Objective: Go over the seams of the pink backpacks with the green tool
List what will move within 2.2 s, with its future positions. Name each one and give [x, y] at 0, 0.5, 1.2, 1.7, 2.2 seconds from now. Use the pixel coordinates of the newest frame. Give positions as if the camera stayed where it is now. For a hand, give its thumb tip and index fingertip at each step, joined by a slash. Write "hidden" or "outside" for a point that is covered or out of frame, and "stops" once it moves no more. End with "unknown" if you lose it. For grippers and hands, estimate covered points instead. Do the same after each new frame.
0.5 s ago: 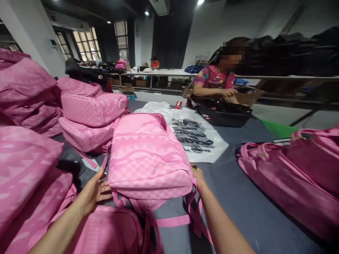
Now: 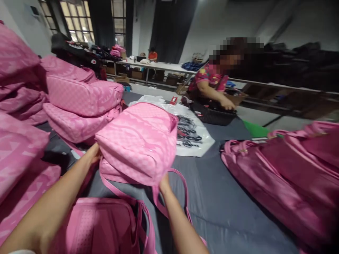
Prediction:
pink backpack: [101, 227] [101, 227] outside outside hidden
stack of two pink backpacks: [139, 147] [135, 143] [122, 143] stops
green pen-shaped tool: [179, 158] [168, 156] outside outside hidden
left hand: [107, 138]/[111, 142] [103, 128]/[99, 124] [79, 223]/[79, 193] outside outside
right hand: [153, 164]/[152, 163] [162, 150]/[163, 144] outside unknown

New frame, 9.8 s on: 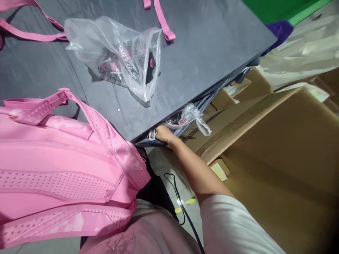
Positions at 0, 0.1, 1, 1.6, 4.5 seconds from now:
pink backpack: [64, 169] [64, 169] [87, 172] [96, 165] [72, 186]
small dark snips with red part: hidden hidden [133, 97] [30, 92] hidden
right hand: [149, 133]/[152, 133] [151, 131]/[154, 132] [132, 103]/[129, 93] [18, 95]/[19, 82] [35, 214]/[41, 186]

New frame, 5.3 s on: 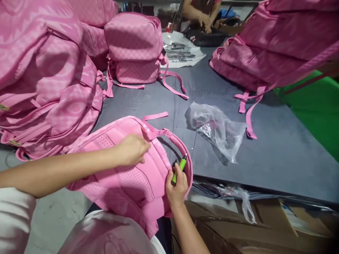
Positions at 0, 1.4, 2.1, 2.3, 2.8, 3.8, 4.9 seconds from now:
pink backpack: [132, 173] [119, 156] [119, 153] [119, 154] [122, 158] [123, 169] [127, 164]
green pen-shaped tool: [179, 171] [170, 154] [167, 148] [167, 149] [170, 150] [139, 181] [147, 158]
left hand: [145, 161]/[142, 152] [149, 160]/[143, 156] [151, 158]/[143, 155] [151, 158]/[144, 155] [146, 157]/[145, 155] [136, 143]/[152, 128] [135, 140]/[149, 128]
right hand: [171, 172]/[176, 164] [154, 149]/[155, 153] [151, 145]/[153, 153] [152, 146]/[154, 153] [154, 147]/[155, 152] [132, 167]/[131, 159] [142, 157]/[138, 152]

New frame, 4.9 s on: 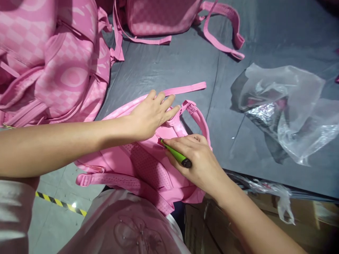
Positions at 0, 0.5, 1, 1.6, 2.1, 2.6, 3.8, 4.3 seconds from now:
pink backpack: [146, 155] [145, 156] [144, 157] [143, 155] [143, 156] [142, 168] [139, 162] [136, 162]
green pen-shaped tool: [176, 154] [172, 152] [171, 148] [173, 150] [172, 150] [153, 158] [127, 146] [125, 143]
left hand: [157, 125]/[178, 108] [160, 123]/[185, 103] [159, 122]/[179, 104] [160, 122]/[178, 104] [160, 123]/[176, 105] [127, 139]/[154, 93] [105, 125]/[121, 93] [105, 124]/[123, 93]
right hand: [168, 151]/[162, 143] [164, 148]/[159, 144] [163, 148]/[157, 143] [163, 148]/[158, 143] [162, 148]/[157, 143] [143, 157]/[138, 150] [118, 145]/[113, 139] [117, 143]/[113, 134]

